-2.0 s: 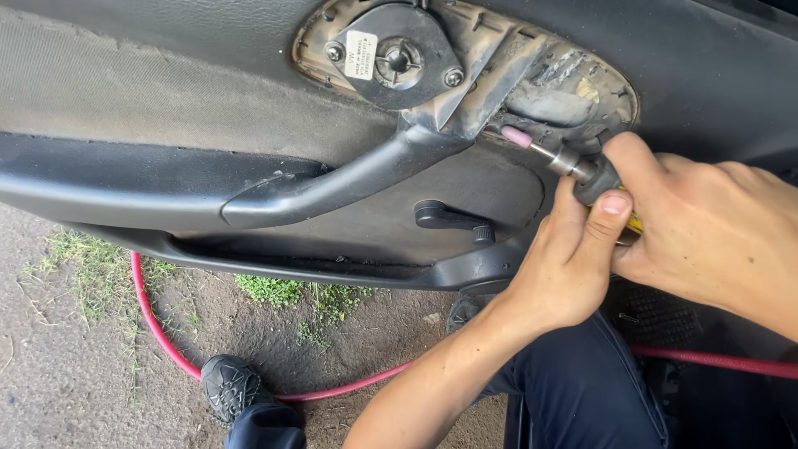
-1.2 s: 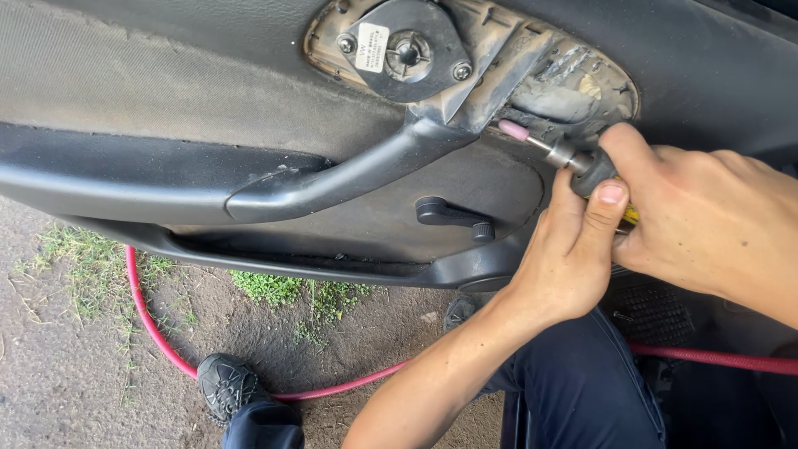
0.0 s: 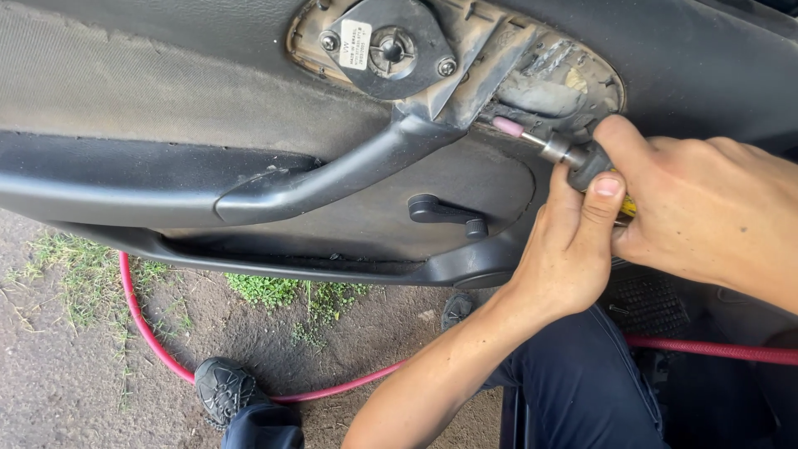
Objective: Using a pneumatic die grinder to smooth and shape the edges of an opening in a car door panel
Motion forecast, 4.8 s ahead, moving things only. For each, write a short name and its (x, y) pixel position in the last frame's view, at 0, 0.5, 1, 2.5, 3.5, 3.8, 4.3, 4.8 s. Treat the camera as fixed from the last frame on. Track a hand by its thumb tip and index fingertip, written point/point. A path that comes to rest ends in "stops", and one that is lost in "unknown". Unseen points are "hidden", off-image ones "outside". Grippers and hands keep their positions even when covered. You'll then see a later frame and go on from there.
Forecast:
yellow pneumatic die grinder: (596, 172) (606, 176) (598, 177) (596, 173) (599, 175) (594, 171) (582, 170) (636, 200)
left hand: (610, 178)/(602, 158) (618, 184)/(610, 174) (612, 186)/(606, 170) (606, 184)/(603, 164) (611, 186)/(605, 165) (608, 183)/(606, 164) (596, 182)/(586, 152) (662, 212)/(641, 194)
right hand: (627, 208)/(630, 163) (630, 213)/(639, 171) (633, 215)/(632, 171) (621, 211)/(632, 172) (638, 216)/(636, 174) (640, 211)/(634, 175) (621, 201)/(626, 175) (669, 243)/(676, 209)

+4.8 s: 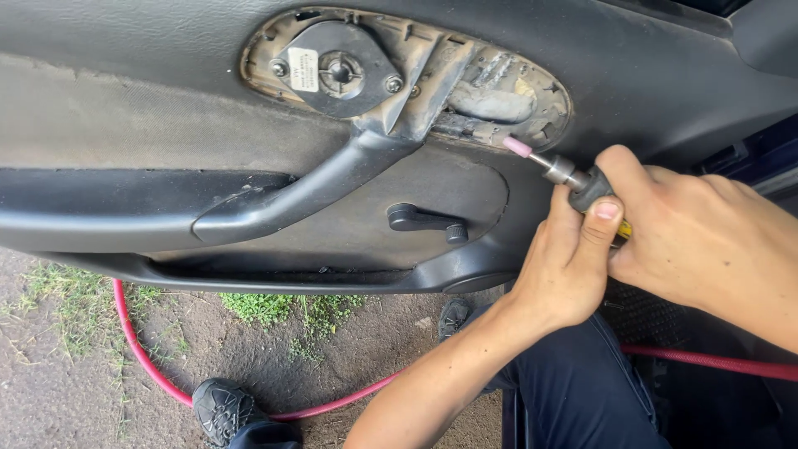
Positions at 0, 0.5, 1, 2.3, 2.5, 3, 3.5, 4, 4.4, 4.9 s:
yellow pneumatic die grinder: (595, 195) (607, 183) (568, 340) (396, 208) (380, 209) (409, 192) (432, 192) (426, 190) stops
red air hose: (330, 407) (330, 407) (195, 423) (405, 325) (390, 323) outside outside outside outside outside
left hand: (609, 204)/(600, 189) (614, 194)/(610, 188) (562, 385)/(558, 302) (280, 254)/(299, 185) (289, 184)/(286, 191) (331, 206)/(323, 197) (354, 202)/(350, 188) (344, 207)/(344, 187) (338, 201)/(340, 180) (327, 205)/(339, 177)
right hand: (631, 234)/(634, 200) (614, 225)/(641, 179) unknown

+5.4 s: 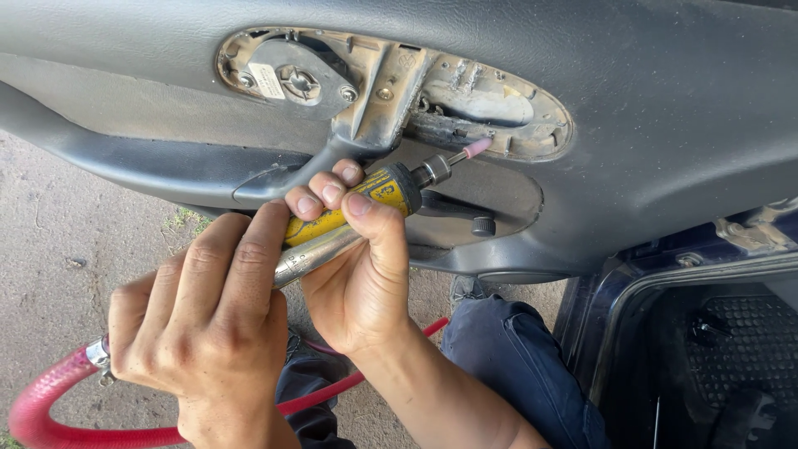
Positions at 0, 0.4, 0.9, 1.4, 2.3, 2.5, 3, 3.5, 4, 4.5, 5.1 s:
yellow pneumatic die grinder: (350, 208) (350, 208) (349, 206) (349, 206) (353, 206) (355, 204) (354, 204) (352, 201) (366, 200) (361, 209) (381, 218)
red air hose: (312, 399) (316, 403) (316, 409) (314, 414) (330, 407) (330, 409) (334, 410) (333, 407) (334, 408) (355, 412) (381, 422)
left hand: (227, 220)/(276, 197) (227, 224)/(277, 198) (240, 218)/(275, 196) (226, 226)/(275, 197) (221, 227)/(279, 197) (239, 222)/(284, 195) (245, 211)/(277, 196) (238, 213)/(275, 197) (254, 217)/(291, 190) (266, 220)/(281, 204) (269, 242)/(288, 217)
right hand: (348, 202)/(353, 185) (349, 202)/(351, 183) (347, 202)/(350, 182) (345, 199)/(350, 182) (345, 200)/(352, 181) (349, 198)/(354, 181) (346, 198)/(350, 181) (342, 196)/(348, 179) (361, 198)/(365, 177) (358, 209)/(360, 185) (377, 218)/(375, 194)

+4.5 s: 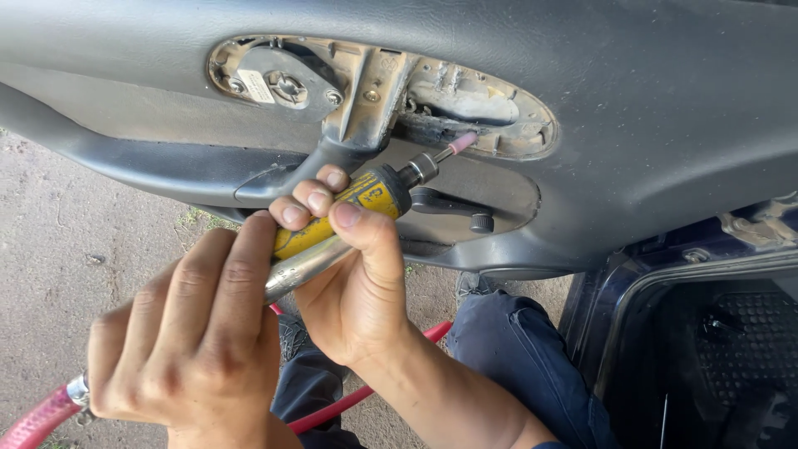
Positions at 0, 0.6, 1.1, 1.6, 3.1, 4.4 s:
yellow pneumatic die grinder: (340, 215) (359, 223) (371, 230) (358, 229) (353, 233) hidden
red air hose: (330, 412) (354, 422) (349, 434) (350, 429) (346, 445) outside
left hand: (245, 227)/(263, 210) (246, 248)/(269, 222) (257, 254)/(292, 229) (254, 249)/(273, 234) (245, 243)/(275, 235) outside
right hand: (335, 214)/(340, 190) (353, 223)/(354, 200) (372, 227)/(372, 204) (356, 229)/(356, 205) (347, 228)/(351, 205) unknown

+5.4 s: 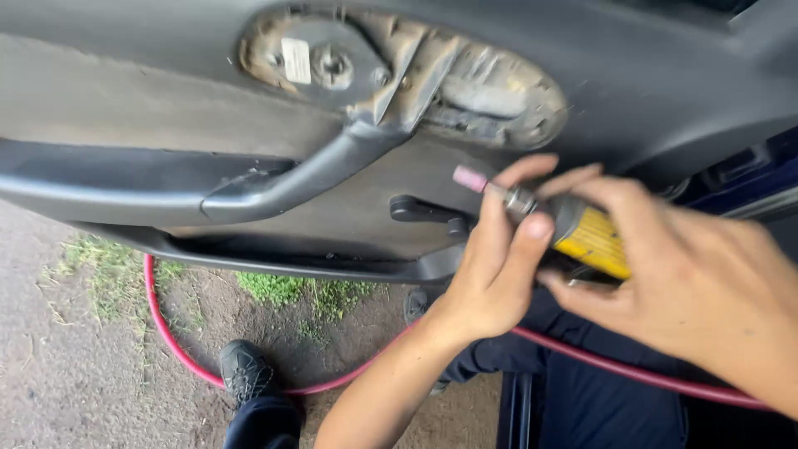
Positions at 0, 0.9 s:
yellow pneumatic die grinder: (589, 237) (553, 178)
red air hose: (549, 343) (534, 301)
left hand: (541, 221)/(550, 164) (548, 185)/(547, 180)
right hand: (556, 283)/(584, 177) (510, 187)/(569, 142)

